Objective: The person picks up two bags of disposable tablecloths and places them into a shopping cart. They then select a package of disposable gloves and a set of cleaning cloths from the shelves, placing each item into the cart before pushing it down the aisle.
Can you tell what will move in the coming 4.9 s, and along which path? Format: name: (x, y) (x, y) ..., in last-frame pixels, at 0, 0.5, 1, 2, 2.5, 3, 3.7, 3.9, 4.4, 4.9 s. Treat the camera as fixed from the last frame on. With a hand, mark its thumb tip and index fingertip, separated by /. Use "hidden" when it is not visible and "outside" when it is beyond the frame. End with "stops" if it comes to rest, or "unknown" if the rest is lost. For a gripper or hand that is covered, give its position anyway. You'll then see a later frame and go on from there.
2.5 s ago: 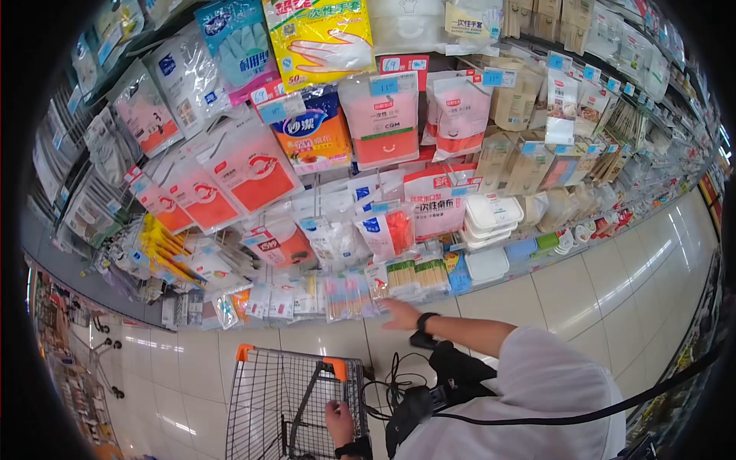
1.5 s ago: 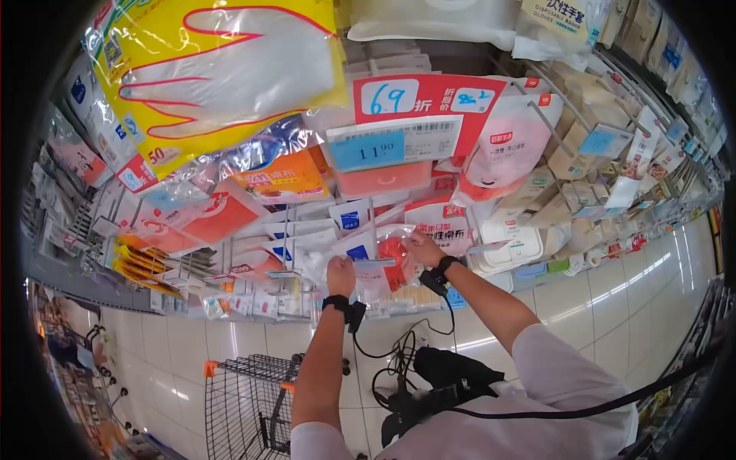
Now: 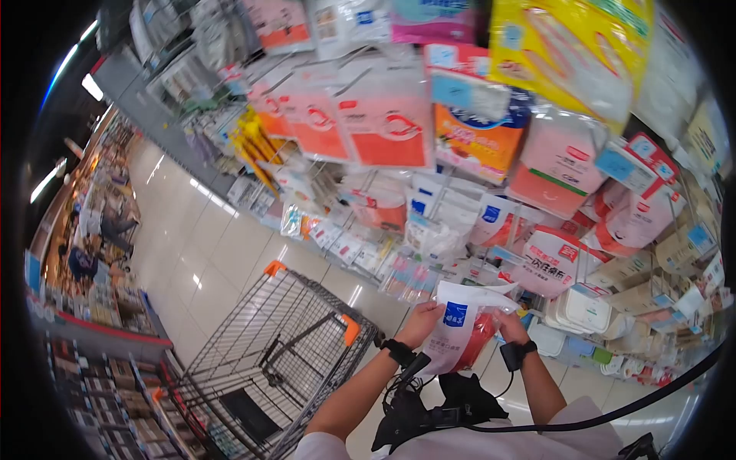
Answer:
bag of red disposable tablecloths: (463, 328) (247, 345) (220, 409) (246, 397) (272, 372) (286, 377) (278, 377) stops
left hand: (443, 305)/(449, 310) (213, 359)/(220, 353) (195, 423)/(197, 416) (212, 414)/(214, 407) (239, 378)/(246, 376) (266, 384)/(264, 383) (242, 346)/(243, 341) (249, 330)/(248, 320) (418, 278)/(415, 260) (452, 262)/(453, 255)
right hand: (495, 309)/(495, 292) (464, 400)/(464, 402) (436, 401)/(437, 405) (431, 381)/(438, 386) (428, 405)/(426, 402) (450, 376)/(454, 368) (430, 336)/(432, 334) (396, 340)/(390, 326) (398, 387)/(390, 389) (408, 390)/(392, 393)

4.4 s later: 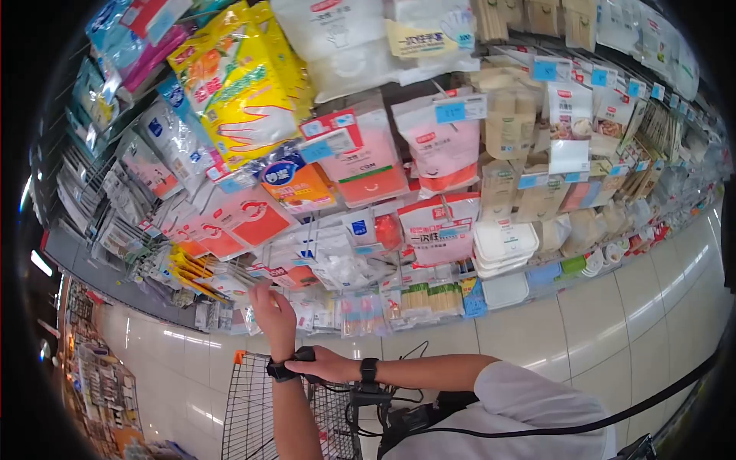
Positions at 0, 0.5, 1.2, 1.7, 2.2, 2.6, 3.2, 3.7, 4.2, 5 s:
bag of red disposable tablecloths: (373, 231) (373, 231) (373, 231) (378, 230) (385, 247) (382, 278) (277, 371) (282, 445) (293, 453) (293, 453)
left hand: (273, 291)/(263, 281) (280, 271)/(279, 267) (356, 260)/(357, 254) (360, 230)/(349, 226) (362, 249)/(364, 249) (358, 269)/(363, 275) (242, 382)/(247, 377) outside outside (257, 373)/(257, 370)
right hand: (290, 362)/(299, 373) (297, 363)/(303, 376) (402, 254)/(405, 249) (392, 233)/(396, 221) (392, 234)/(394, 234) (399, 263)/(400, 262) (294, 384)/(288, 365) (268, 446)/(271, 443) (278, 440)/(282, 429) (377, 280)/(377, 273)

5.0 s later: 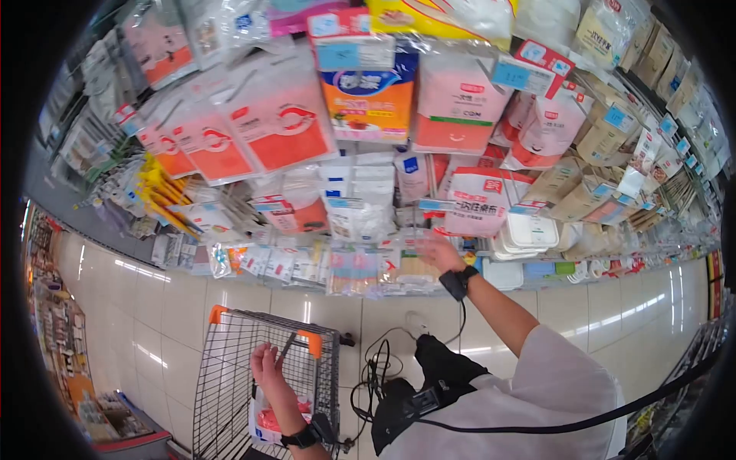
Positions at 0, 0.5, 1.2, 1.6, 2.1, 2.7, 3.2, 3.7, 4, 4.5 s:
wire shopping cart with orange corners: (267, 385) (267, 385) (232, 444) (209, 445) (159, 414) (122, 390) (104, 371) (93, 345) (88, 336) (79, 326)
left hand: (266, 353)/(264, 346) (280, 363)/(277, 358) outside outside (207, 457)/(213, 458) (153, 426)/(160, 433) (131, 406)/(137, 411) (122, 388)/(125, 391) (116, 379)/(117, 381) (100, 367)/(101, 367)
right hand: (424, 242)/(419, 234) (405, 266)/(399, 259) (301, 357)/(295, 344) (258, 359)/(255, 343) (193, 348)/(192, 336) (149, 338)/(152, 332) (126, 327)/(128, 322) (108, 310)/(109, 305) (100, 302)/(102, 298) (92, 298)/(93, 293)

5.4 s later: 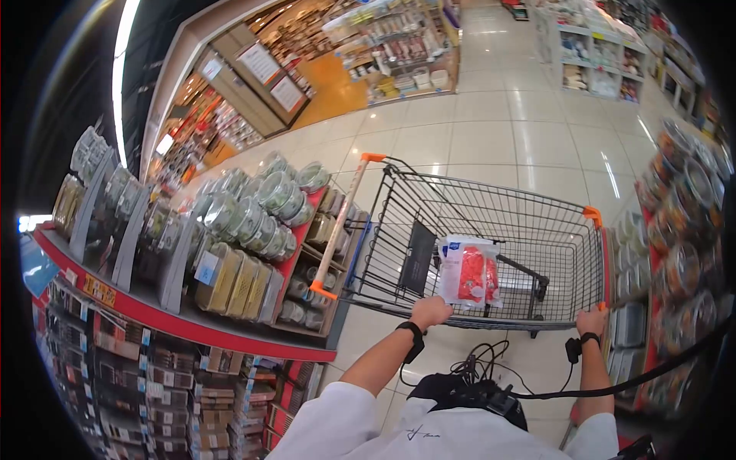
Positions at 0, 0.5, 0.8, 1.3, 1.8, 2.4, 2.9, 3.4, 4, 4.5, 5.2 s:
wire shopping cart with orange corners: (471, 251) (473, 178) (479, 146) (491, 127) (489, 110) (472, 88) (463, 80) (458, 82) (471, 96) (459, 94) (458, 112)
left hand: (450, 303)/(440, 306) (465, 213)/(455, 220) (469, 176)/(460, 183) (479, 150)/(470, 158) (479, 133)/(471, 140) (471, 104)/(465, 112) (473, 92)/(469, 101) (476, 93)/(474, 102) (503, 94)/(505, 103) (480, 71)/(485, 76) (458, 80)/(465, 84)
right hand: (582, 308)/(593, 302) (577, 232)/(586, 230) (570, 199)/(578, 203) (571, 168)/(578, 170) (558, 132)/(565, 133) (537, 100)/(543, 100) (524, 82)/(529, 82) (507, 74)/(509, 75) (499, 74)/(502, 75) (447, 67)/(444, 67) (405, 98)/(400, 100)

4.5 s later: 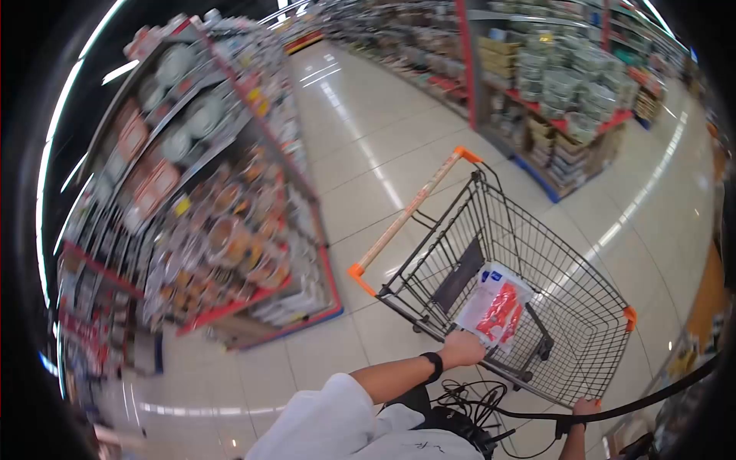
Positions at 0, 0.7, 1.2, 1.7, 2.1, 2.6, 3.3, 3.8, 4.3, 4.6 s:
wire shopping cart with orange corners: (500, 293) (492, 281) (461, 303) (439, 320) (397, 347) (312, 387) (244, 393) (209, 396) (180, 400) (172, 401)
left hand: (479, 350)/(470, 350) (524, 330)/(513, 340) (496, 359)/(486, 369) (473, 377)/(462, 386) (431, 402)/(423, 410) (341, 439)/(336, 443) (257, 446)/(258, 449) (221, 443)/(223, 446) (188, 441)/(192, 444) (179, 439)/(182, 442)
right hand: (583, 401)/(591, 400) (609, 301)/(612, 295) (580, 295)/(585, 284) (544, 300)/(540, 293) (505, 318)/(504, 314) (428, 362)/(431, 358) (322, 394)/(329, 390) (275, 408)/(283, 405) (229, 425)/(237, 424) (215, 427)/(223, 427)

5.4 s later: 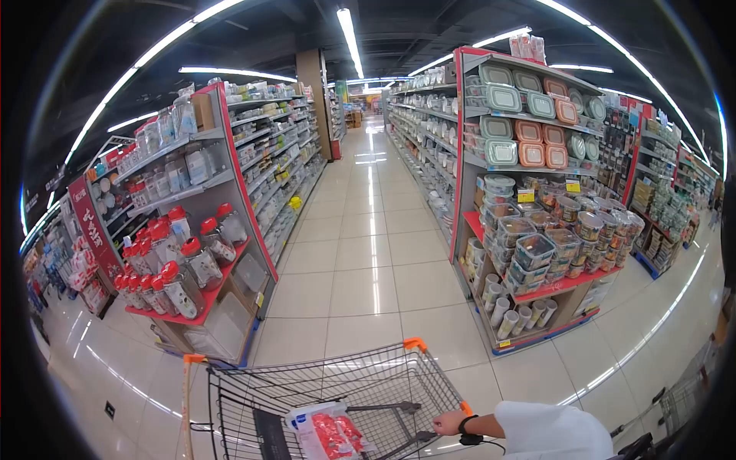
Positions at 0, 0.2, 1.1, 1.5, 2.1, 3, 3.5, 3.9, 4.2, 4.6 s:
wire shopping cart with orange corners: (320, 416) (290, 418) (151, 407) (125, 401) (99, 379) (80, 350) (77, 336) (76, 326) (76, 321) (72, 320)

